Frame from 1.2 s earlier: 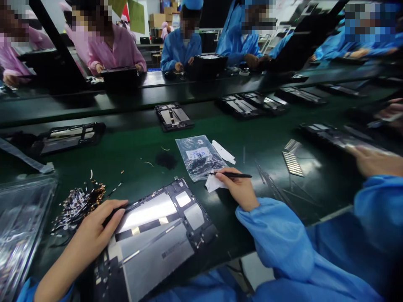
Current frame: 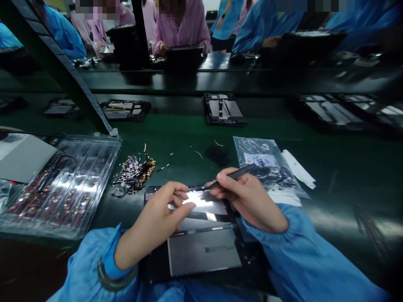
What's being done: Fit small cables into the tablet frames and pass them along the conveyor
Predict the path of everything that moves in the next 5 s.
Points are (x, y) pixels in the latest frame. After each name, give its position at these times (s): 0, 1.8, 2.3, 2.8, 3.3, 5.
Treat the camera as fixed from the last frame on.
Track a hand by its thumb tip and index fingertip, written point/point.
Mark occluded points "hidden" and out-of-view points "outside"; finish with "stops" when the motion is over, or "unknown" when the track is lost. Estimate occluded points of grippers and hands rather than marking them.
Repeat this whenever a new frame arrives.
black tweezers: (232, 176) (240, 154) (253, 159) (247, 163) (183, 229) (259, 174)
thin black flex cable: hidden hidden (105, 173) (153, 186) (178, 193) (229, 177)
right hand: (214, 176)/(215, 182) (226, 158)/(226, 150) (227, 160)/(229, 158) (226, 162)/(224, 161) (188, 206)/(181, 199) (222, 181)/(222, 185)

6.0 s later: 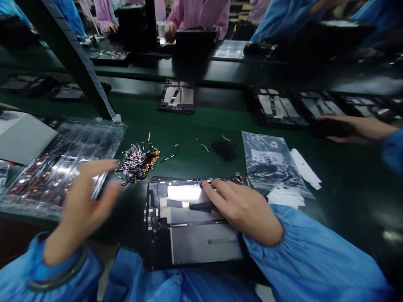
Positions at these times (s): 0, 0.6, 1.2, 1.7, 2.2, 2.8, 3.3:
black tweezers: (203, 206) (205, 207) (204, 207) (204, 207) (288, 218) (278, 217) (277, 219)
black tablet frame with silver panel: (198, 222) (198, 222) (198, 222) (198, 222) (198, 208) (189, 197) (141, 176)
thin black flex cable: (201, 184) (207, 187) (208, 188) (210, 187) (203, 174) (184, 160) hidden
black protective sheet: hidden hidden hidden hidden (263, 257) (222, 228) (210, 202)
right hand: (215, 193)/(205, 184) (228, 196)/(212, 188) (231, 196)/(217, 190) (240, 196)/(224, 190) (263, 209)/(251, 210) (252, 222)/(248, 219) (253, 215)/(240, 208)

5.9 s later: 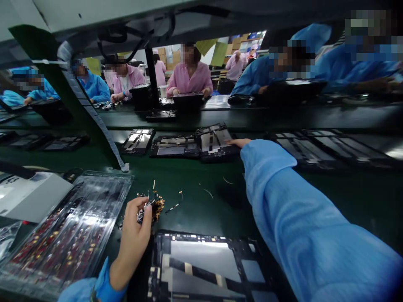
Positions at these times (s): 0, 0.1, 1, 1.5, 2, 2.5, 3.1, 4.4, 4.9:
black tweezers: hidden hidden outside (387, 284) (368, 273) (302, 272) (255, 261) hidden hidden
black tablet frame with silver panel: hidden (224, 136) outside (210, 297) (214, 300) outside stops
left hand: (150, 207)/(148, 199) (150, 206)/(147, 196) (166, 252)/(167, 235) (169, 229)/(161, 215) (170, 228)/(166, 223) outside/(230, 261) outside/(224, 281) (56, 242)/(54, 234) (63, 227)/(67, 230)

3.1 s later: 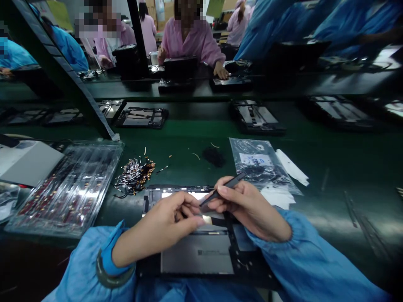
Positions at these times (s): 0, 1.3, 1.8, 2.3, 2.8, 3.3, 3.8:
black tweezers: (223, 190) hidden hidden (217, 198) (183, 207) (205, 211) (207, 197)
thin black flex cable: hidden hidden (52, 194) (115, 168) (174, 187) (182, 176) (181, 181)
left hand: (202, 219)/(199, 209) (55, 201)/(52, 195) (59, 188)/(64, 192) (116, 170)/(120, 180) (175, 191)/(177, 188) (180, 191)/(182, 190) (170, 191)/(171, 182)

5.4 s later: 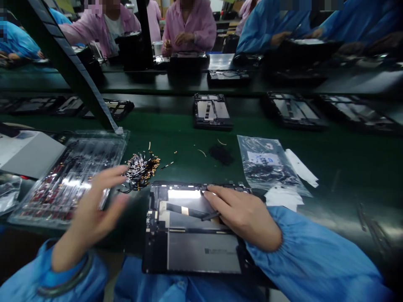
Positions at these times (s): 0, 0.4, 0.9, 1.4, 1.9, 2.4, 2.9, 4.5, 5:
black tweezers: (211, 216) (210, 216) (227, 226) (229, 224) (236, 224) (304, 227) (285, 228) hidden hidden
black tablet frame with silver panel: (198, 230) (198, 230) (198, 230) (198, 230) (198, 230) (202, 197) (150, 179) (123, 102) (123, 102)
black tablet frame with silver panel: (212, 111) (212, 111) (212, 111) (212, 111) (212, 111) (212, 111) (212, 111) (162, 104) (175, 116)
thin black flex cable: (203, 191) (203, 191) (209, 196) (210, 196) (212, 195) (189, 164) hidden hidden hidden
black protective sheet: hidden hidden hidden hidden hidden (236, 256) (222, 239) hidden hidden
left hand: (146, 200)/(150, 186) (191, 202)/(197, 199) (186, 200)/(203, 195) (187, 201)/(202, 195) (188, 199)/(202, 195) (179, 161)/(173, 170) (157, 172)/(171, 187) (182, 193)/(182, 183) (175, 190)/(180, 183)
right hand: (216, 201)/(206, 195) (217, 198)/(207, 195) (238, 204)/(221, 199) (238, 202)/(221, 198) (247, 205)/(228, 198) (273, 211)/(262, 208) (256, 224)/(253, 226) (155, 88)/(156, 91) unknown

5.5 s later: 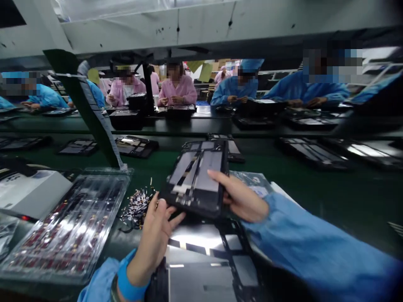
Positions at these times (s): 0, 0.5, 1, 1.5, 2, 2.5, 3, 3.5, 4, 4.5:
black tweezers: hidden (348, 243) (313, 229) (314, 228) (237, 220) (229, 218) (219, 208) (205, 218) stops
black tablet frame with silver panel: (197, 177) (204, 269) (208, 266) (207, 272) stops
left hand: (164, 197)/(161, 189) (162, 224)/(160, 214) (162, 217)/(159, 208) (158, 212)/(157, 206) (220, 253)/(215, 233) (188, 237)/(186, 226) (157, 235)/(156, 226) (197, 244)/(198, 234) (193, 244)/(198, 239) (193, 244)/(198, 241)
right hand: (207, 168)/(210, 179) (344, 222)/(311, 228) (286, 219)/(284, 219) (286, 218)/(287, 221) (230, 214)/(230, 222) (222, 212)/(225, 219) (206, 207)/(211, 213) (199, 212)/(205, 222) (197, 214)/(202, 223) (198, 215)/(203, 225)

